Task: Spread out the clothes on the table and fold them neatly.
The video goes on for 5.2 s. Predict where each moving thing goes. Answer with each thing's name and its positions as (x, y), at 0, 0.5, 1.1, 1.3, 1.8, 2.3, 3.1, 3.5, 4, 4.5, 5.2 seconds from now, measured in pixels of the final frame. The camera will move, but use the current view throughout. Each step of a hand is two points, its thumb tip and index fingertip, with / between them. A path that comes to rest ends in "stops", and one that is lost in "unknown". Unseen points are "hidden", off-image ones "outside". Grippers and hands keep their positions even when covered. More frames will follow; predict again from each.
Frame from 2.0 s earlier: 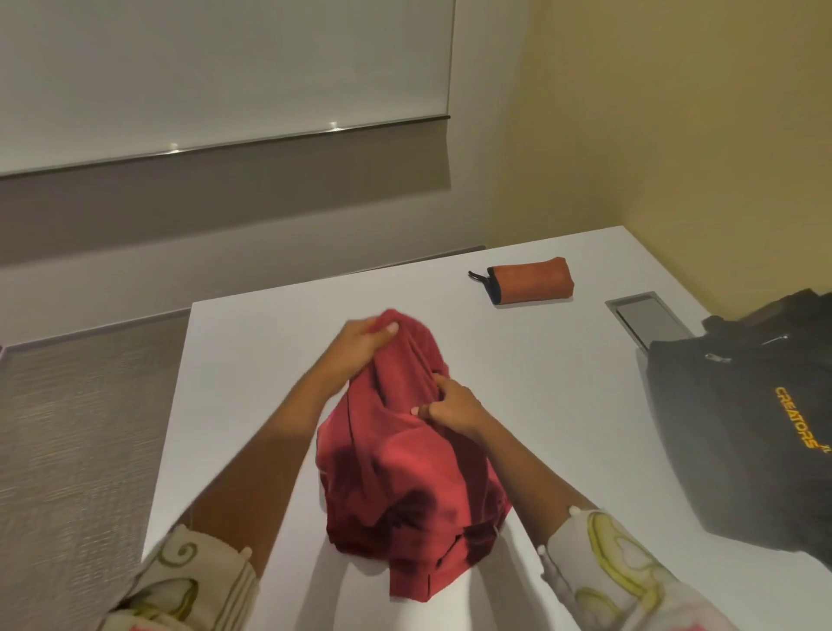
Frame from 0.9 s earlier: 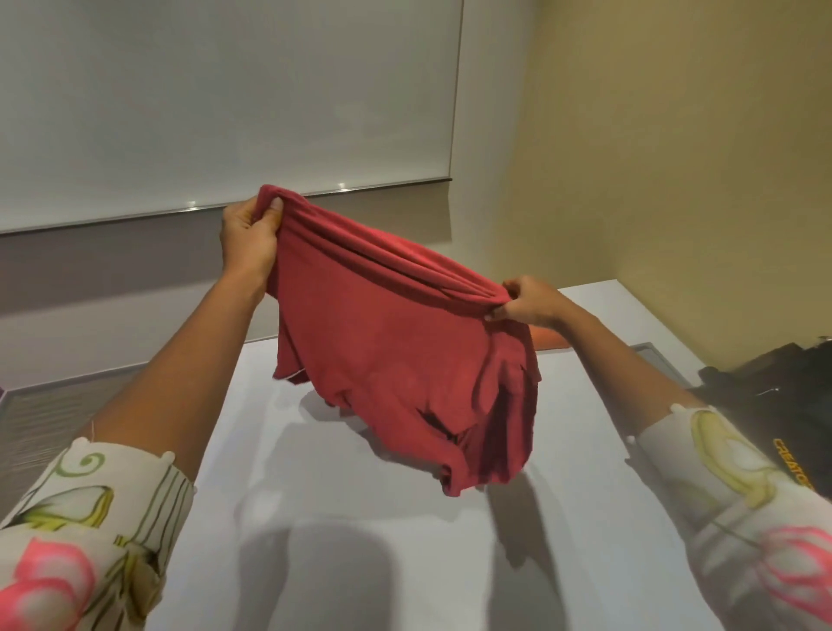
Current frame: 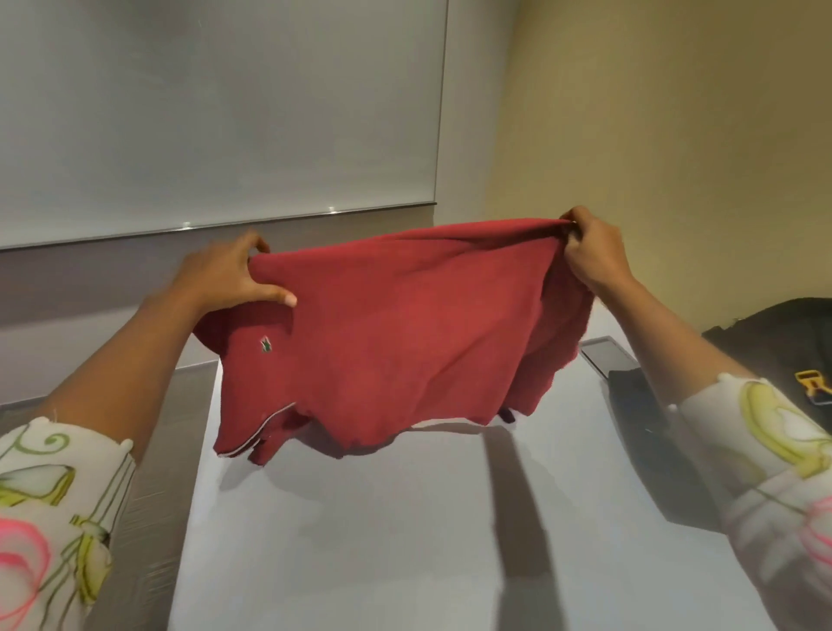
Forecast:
red polo shirt: (397, 332) (407, 393) (399, 462) (412, 460) (422, 459) (436, 442) (430, 436) (432, 441) (429, 447) (436, 451) (424, 332)
left hand: (291, 304)/(259, 273) (222, 349)/(220, 339) (300, 390)/(301, 385) (341, 396)/(344, 382) (411, 407)/(414, 398) (478, 388)/(469, 394) (463, 377)/(468, 397) (468, 395)/(462, 409) (457, 397)/(456, 416) (394, 402)/(396, 383) (150, 263)/(145, 259)
right hand: (566, 234)/(559, 227) (597, 291)/(594, 293) (572, 353)/(551, 350) (557, 403)/(542, 399) (508, 429)/(499, 420) (491, 373)/(486, 373) (478, 395)/(478, 380) (479, 393)/(477, 377) (466, 405)/(467, 398) (500, 360)/(501, 358) (645, 190)/(652, 191)

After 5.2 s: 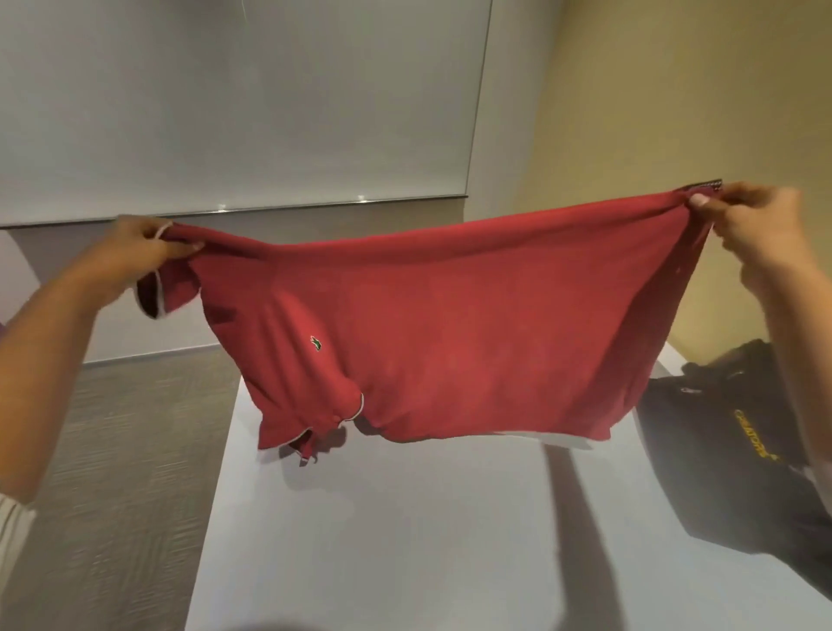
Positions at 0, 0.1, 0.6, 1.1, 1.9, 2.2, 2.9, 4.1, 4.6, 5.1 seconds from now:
red polo shirt: (455, 325) (446, 301) (416, 274) (417, 220) (415, 464) (429, 483) (428, 483) (426, 475) stops
left hand: (198, 244)/(194, 240) (170, 207)/(173, 207) (198, 120)/(172, 123) (214, 84)/(197, 64) (323, 623)/outside (367, 629)/(372, 615) (278, 414)/(276, 423) (359, 392)/(340, 370) (361, 395)/(335, 378) (349, 474)/(318, 451)
right hand: (696, 192)/(703, 194) (722, 157)/(732, 168) (686, 113)/(698, 123) (644, 148)/(643, 149) (625, 490)/(632, 496) (638, 549)/(646, 556) (465, 436)/(469, 425) (511, 374)/(519, 362) (499, 387)/(509, 375) (488, 450)/(502, 430)

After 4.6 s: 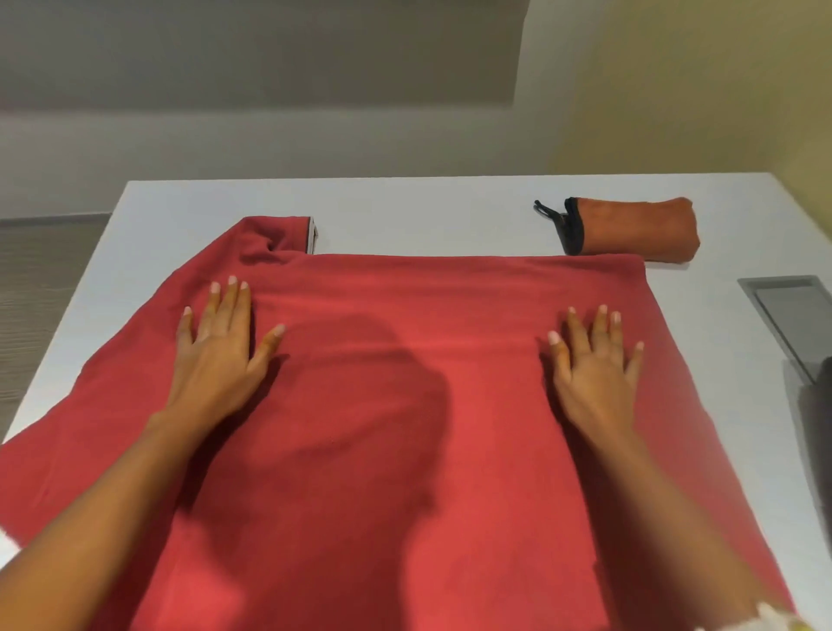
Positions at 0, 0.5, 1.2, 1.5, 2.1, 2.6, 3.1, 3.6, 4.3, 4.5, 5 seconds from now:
red polo shirt: (397, 436) (397, 436) (397, 436) (397, 436) (397, 436) (397, 436) (404, 440) (394, 432) (375, 419) (364, 439) (364, 439)
left hand: (275, 334)/(237, 292) (226, 494)/(184, 432) outside/(153, 581) outside outside/(102, 589) (98, 555)/(71, 525) (286, 253)/(251, 236) (187, 174)/(194, 208) (179, 220)/(158, 201) (250, 262)/(241, 243) (270, 271)/(239, 231)
right hand: (550, 343)/(570, 317) (510, 465)/(540, 422) (677, 611)/(713, 557) (434, 590)/(467, 518) (120, 458)/(162, 393) (219, 364)/(242, 336) (292, 337)/(308, 301) (288, 333)/(313, 299) (290, 333)/(317, 303) (292, 333)/(316, 303) (298, 328)/(320, 295)

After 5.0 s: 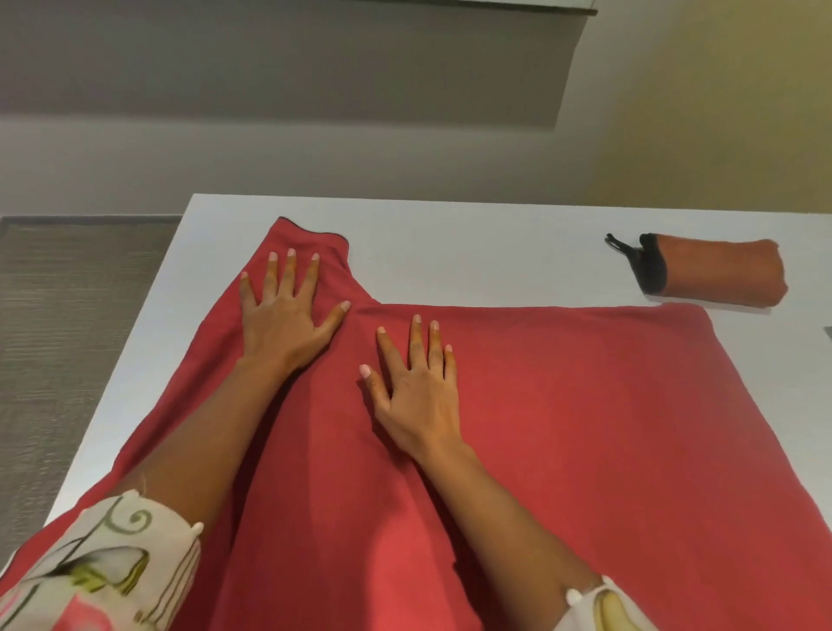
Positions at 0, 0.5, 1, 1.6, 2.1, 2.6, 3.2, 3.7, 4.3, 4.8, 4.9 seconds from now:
red polo shirt: (442, 488) (442, 488) (442, 488) (442, 488) (442, 488) (442, 488) (460, 575) (436, 626) (436, 626) (440, 625) (439, 619)
left hand: (344, 299)/(310, 254) (363, 348)/(329, 302) (362, 351)/(321, 307) (404, 599)/(359, 509) outside/(296, 573) outside (150, 481)/(107, 473) outside outside outside outside
right hand: (376, 364)/(393, 326) (619, 342)/(635, 317) (617, 401)/(630, 364) outside/(688, 601) outside outside outside outside outside outside outside

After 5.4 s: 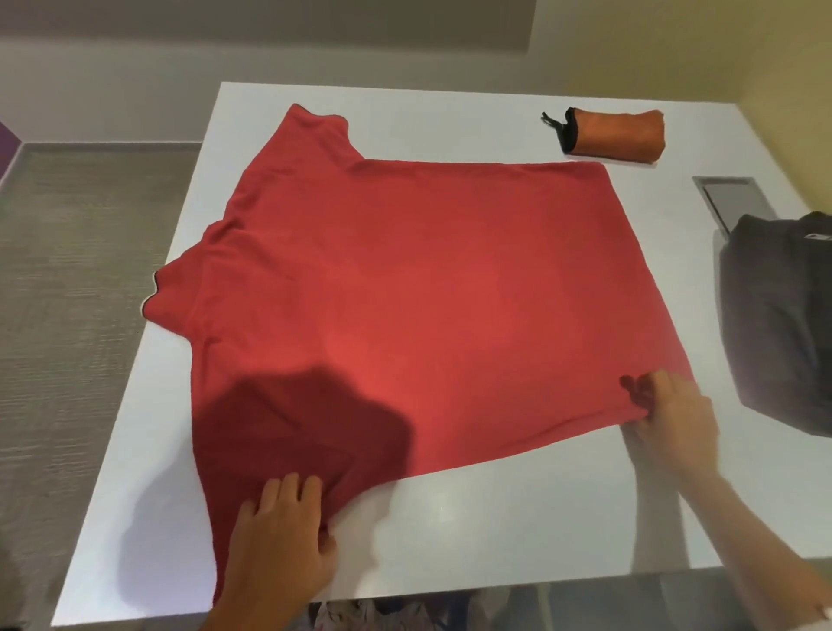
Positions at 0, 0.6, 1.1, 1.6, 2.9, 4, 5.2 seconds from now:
red polo shirt: (403, 312) (411, 311) (424, 275) (422, 270) (417, 278) (429, 278) (407, 273)
left hand: (324, 584)/(309, 529) (280, 548)/(299, 513) (267, 260)/(279, 259) (241, 306)/(217, 320) (217, 313)/(194, 350) (243, 311)/(221, 297) (268, 326)/(231, 291)
right hand: (646, 417)/(652, 402) (700, 392)/(692, 389) (660, 290)/(652, 286) (657, 302)/(670, 293) (668, 317)/(672, 324) (366, 273)/(378, 267) (348, 262)/(350, 249)

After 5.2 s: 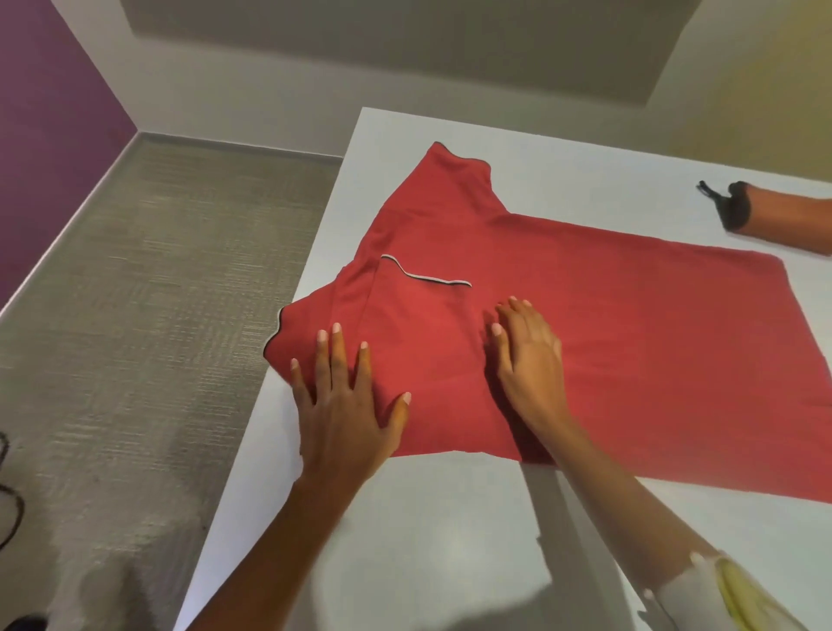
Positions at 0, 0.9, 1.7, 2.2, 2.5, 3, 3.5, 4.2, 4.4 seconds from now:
left hand: (409, 391)/(370, 343) (550, 398)/(515, 345) (448, 394)/(416, 350) (451, 403)/(415, 352) (446, 406)/(398, 362) (377, 426)/(354, 383) (456, 401)/(442, 356) (527, 344)/(497, 299) (554, 316)/(535, 279)
right hand: (504, 331)/(499, 313) (807, 437)/outside (496, 304)/(499, 273) (433, 308)/(438, 294) (457, 348)/(451, 332) (483, 437)/(462, 410) (477, 405)/(482, 364) (668, 363)/(682, 339) (666, 332)/(674, 307)

